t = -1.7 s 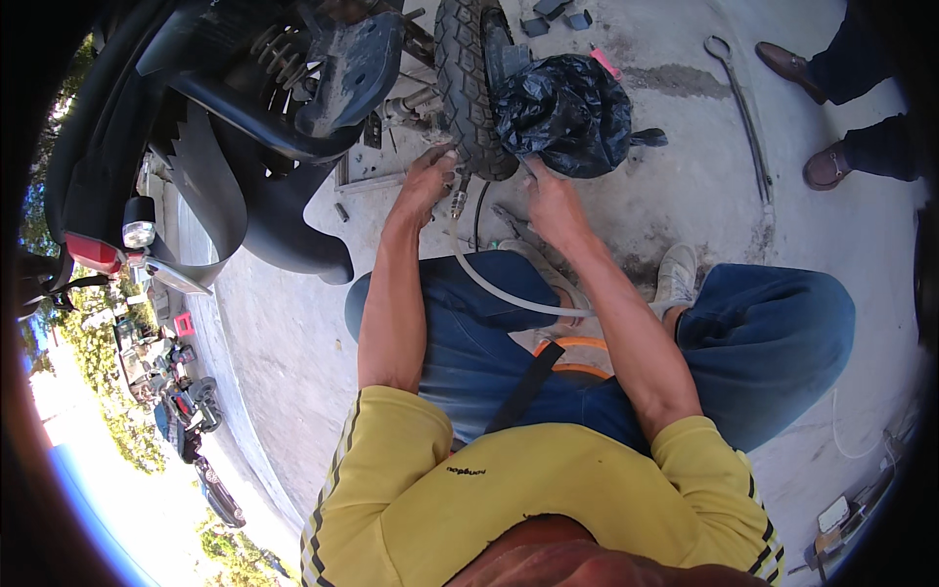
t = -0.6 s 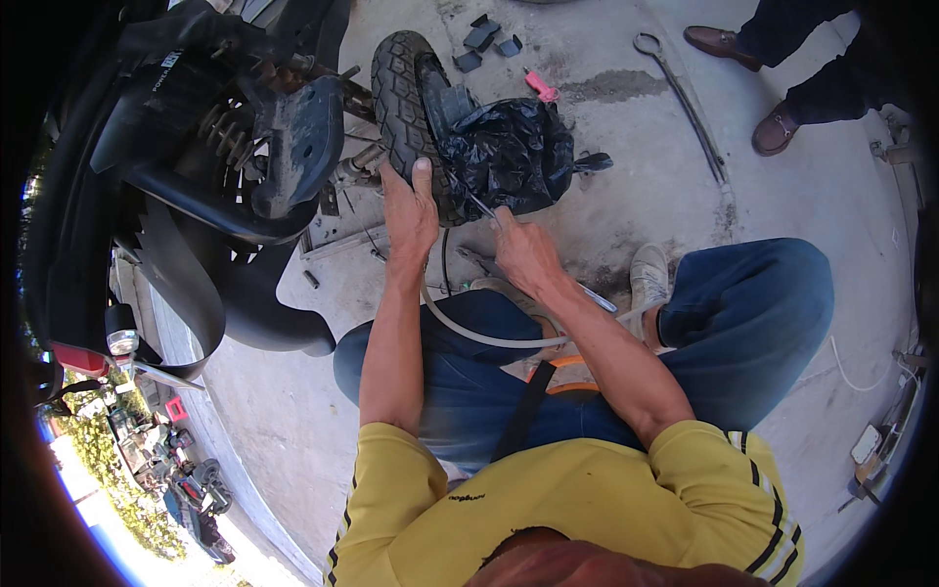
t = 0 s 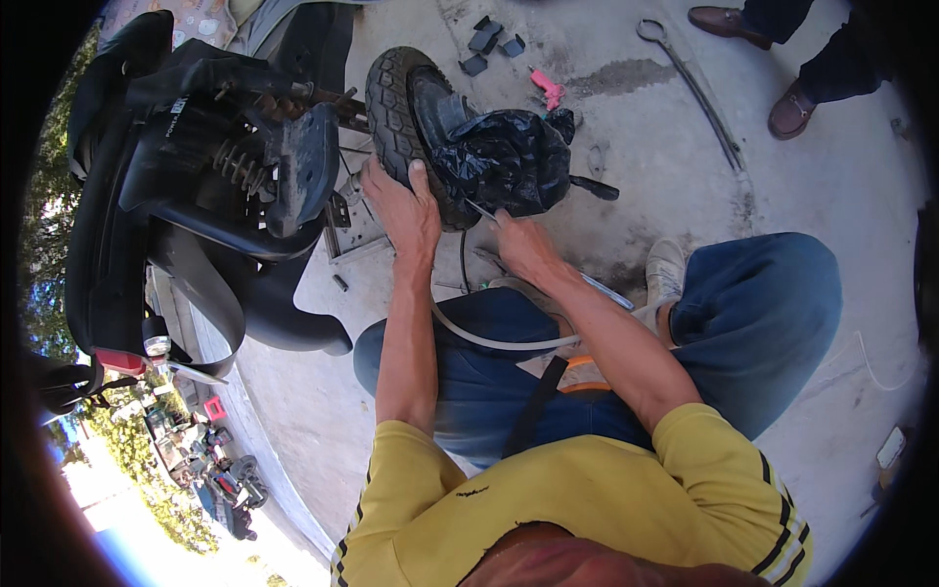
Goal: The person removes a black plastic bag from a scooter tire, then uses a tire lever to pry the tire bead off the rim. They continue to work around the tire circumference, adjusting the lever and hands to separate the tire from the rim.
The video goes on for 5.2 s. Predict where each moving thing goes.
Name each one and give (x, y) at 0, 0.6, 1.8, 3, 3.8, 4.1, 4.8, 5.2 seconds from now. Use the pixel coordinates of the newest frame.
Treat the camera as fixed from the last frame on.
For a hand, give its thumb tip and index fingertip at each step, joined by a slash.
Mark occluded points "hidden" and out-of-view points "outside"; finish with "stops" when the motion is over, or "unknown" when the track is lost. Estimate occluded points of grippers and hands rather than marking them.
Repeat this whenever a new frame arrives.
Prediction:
steel tire lever: (499, 222) (495, 202) (492, 190) (475, 229) (505, 216) (488, 215) (488, 223) (488, 229)
left hand: (417, 162)/(371, 149) (491, 229)/(489, 213) (432, 179)/(395, 176) (445, 165)/(386, 162) (457, 179)/(391, 177) (445, 157)/(384, 158) (431, 191)/(384, 167) (435, 181)/(388, 161)
right hand: (492, 227)/(502, 225) (503, 200)/(503, 204) (501, 213)/(499, 185) (457, 189)/(451, 140) (459, 150)/(463, 119) (434, 145)/(436, 111) (444, 150)/(431, 128) (437, 162)/(430, 132)

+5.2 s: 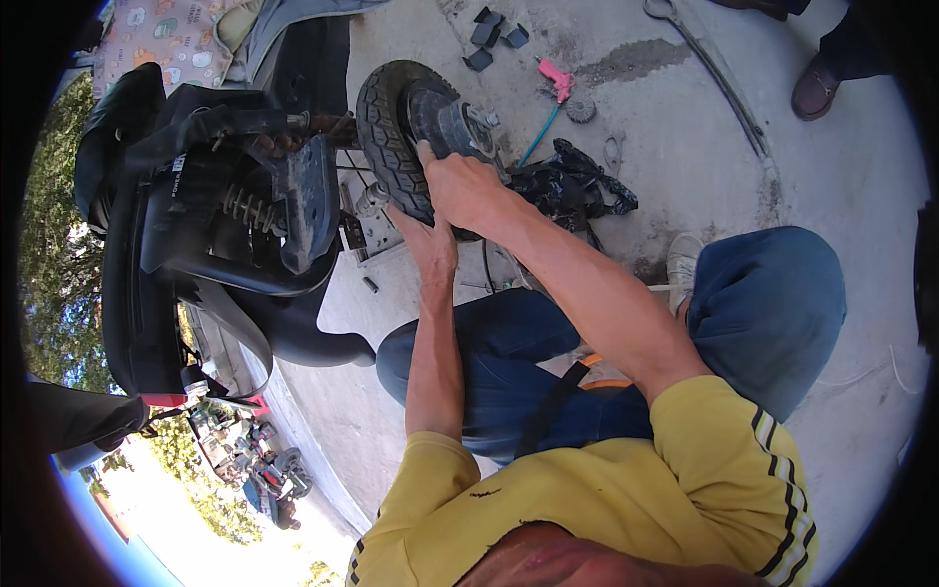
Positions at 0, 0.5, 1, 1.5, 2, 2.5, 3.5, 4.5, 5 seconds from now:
steel tire lever: (499, 242) (486, 221) (510, 225) (485, 214) (472, 209) (528, 178) (482, 196) (643, 160) (668, 206)
left hand: (443, 197)/(395, 180) (452, 177)/(385, 180) (458, 190)/(392, 195) (447, 181)/(387, 188) (453, 178)/(396, 186) (416, 138)/(374, 158) (376, 193)/(398, 184) (363, 153)/(398, 150) (384, 171)/(406, 163)
right hand: (441, 181)/(433, 148) (436, 160)/(428, 121) (455, 148)/(448, 115) (445, 142)/(442, 121) (423, 147)/(422, 139) (476, 121)/(468, 98) (431, 143)/(425, 129) (565, 136)/(575, 117) (517, 273)/(531, 249)

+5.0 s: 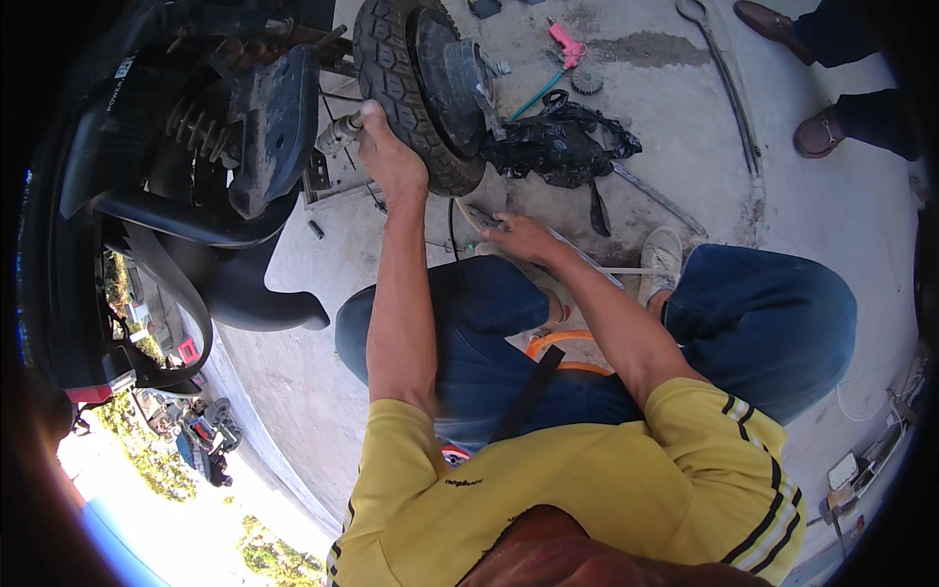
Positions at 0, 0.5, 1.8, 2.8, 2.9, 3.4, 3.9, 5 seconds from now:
scooter wheel with black tire: (425, 88) (425, 100) (433, 98) (415, 74) (413, 73) (419, 86) (418, 86) (418, 78)
black plastic bag: (560, 145) (560, 145) (560, 145) (560, 145) (560, 145) (560, 145) (477, 195) (477, 197)
translucent air hose with metal chuck: (491, 235) (491, 235) (464, 298) (461, 292) (461, 292) (474, 301) stops
left hand: (363, 101)/(385, 98) (383, 95)/(392, 102) (362, 100)/(387, 94) (426, 186)/(434, 186) (424, 188)/(430, 188) (357, 155)/(372, 152) (353, 114)/(370, 107) (415, 108)/(355, 119)
right hand: (482, 236)/(498, 212) (485, 231)/(499, 211) (433, 199)/(429, 198) (367, 119)/(427, 99) (368, 119)/(425, 100) (421, 114)/(471, 74) (488, 128)/(451, 144) (481, 146)/(455, 156)

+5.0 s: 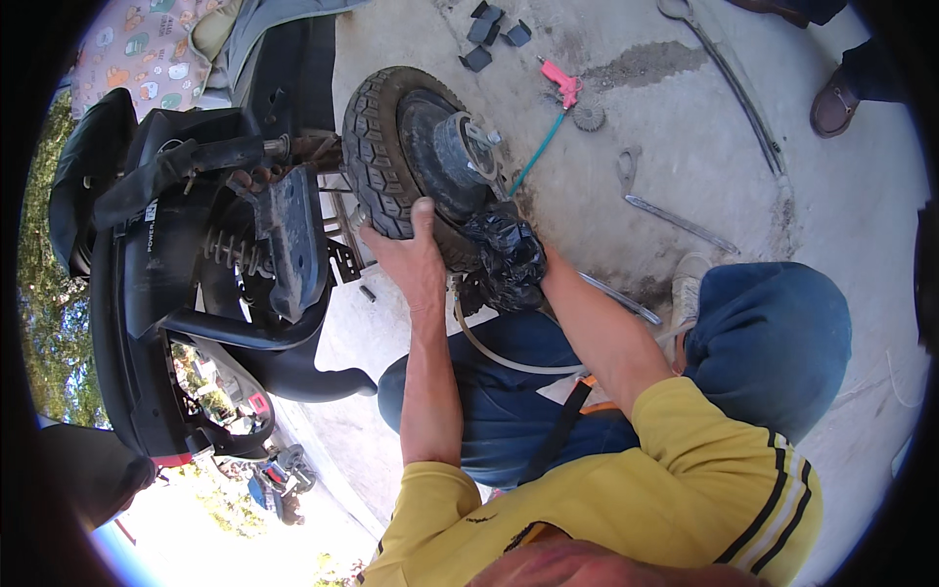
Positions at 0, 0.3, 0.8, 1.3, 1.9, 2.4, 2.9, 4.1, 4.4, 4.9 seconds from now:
scooter wheel with black tire: (420, 164) (417, 163) (424, 169) (423, 168) (432, 168) (439, 167) (437, 169) (414, 217) stops
black plastic bag: (505, 257) (508, 256) (500, 258) (529, 269) (522, 286) (513, 297) (522, 289) (543, 241) stops
translucent air hose with metal chuck: (503, 361) (503, 361) (503, 361) (503, 361) (503, 361) (503, 361) (503, 361) (513, 322) (517, 327) (504, 331)
left hand: (420, 198)/(374, 209) (433, 195)/(375, 207) (431, 204)/(377, 204) (422, 206)/(366, 210) (422, 210)/(364, 212) (409, 194)/(364, 190) (423, 189)/(361, 198) (487, 234)/(478, 213) (489, 234)/(482, 211) (479, 217)/(477, 212)
right hand: (502, 205)/(480, 217) (501, 210)/(477, 224) (509, 212)/(482, 224) (472, 260)/(503, 197) (471, 299)/(476, 250) (456, 307)/(468, 248) (483, 287)/(483, 235) (490, 257)/(489, 249) (487, 256)/(486, 250) (482, 252)/(480, 257)

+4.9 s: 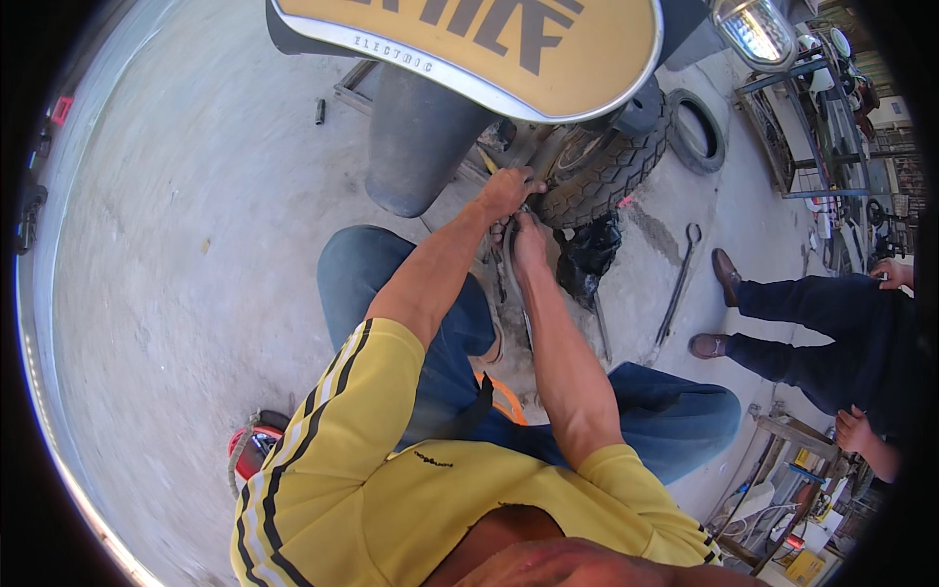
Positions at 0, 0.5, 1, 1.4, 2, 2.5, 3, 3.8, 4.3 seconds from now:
scooter wheel with black tire: (605, 161) (605, 161) (605, 161) (605, 161) (605, 161) (618, 160) (578, 140) (641, 161) (632, 162)
black plastic bag: (587, 257) (587, 257) (587, 257) (587, 257) (587, 257) (594, 237) (573, 237) (574, 234) (514, 237)
translucent air hose with metal chuck: (511, 279) (497, 259) (494, 262) (495, 258) (491, 266) (510, 314) (480, 274) (543, 346) (543, 346)
left hand: (544, 191)/(531, 184) (535, 187)/(522, 186) (530, 187)/(519, 183) (533, 189)/(521, 187) (528, 168)/(510, 179) (586, 162)/(570, 139) (504, 182)/(498, 177) (610, 173)/(586, 107) (606, 152)/(586, 94)
right hand: (516, 209)/(508, 210) (524, 199)/(509, 208) (520, 195)/(504, 208) (521, 196)/(503, 205) (506, 194)/(489, 202) (587, 234)/(591, 231) (471, 266)/(467, 262) (566, 226)/(604, 212) (555, 216)/(552, 218)

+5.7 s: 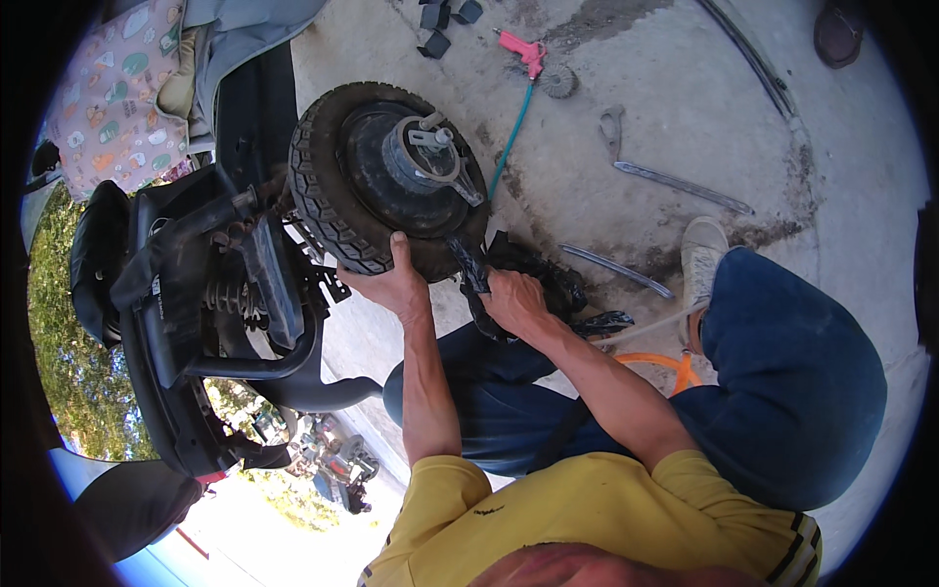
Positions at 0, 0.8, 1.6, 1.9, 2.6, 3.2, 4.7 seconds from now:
black plastic bag: (521, 282) (535, 260) (539, 260) (539, 259) (529, 259) stops
translucent air hose with metal chuck: (624, 335) (624, 335) (624, 335) (624, 335) (624, 335) (624, 335) (595, 263)
left hand: (398, 231)/(345, 246) (439, 246)/(387, 256) (442, 247)/(384, 258) (445, 242)/(392, 262) (460, 236)/(402, 236) (556, 331)/(547, 303) (492, 230)/(495, 228)
right hand: (480, 287)/(488, 279) (505, 275)/(515, 260) (508, 272)/(516, 258) (507, 270)/(518, 253) (463, 296)/(469, 265) (574, 343)/(566, 305) (571, 335)/(534, 305)

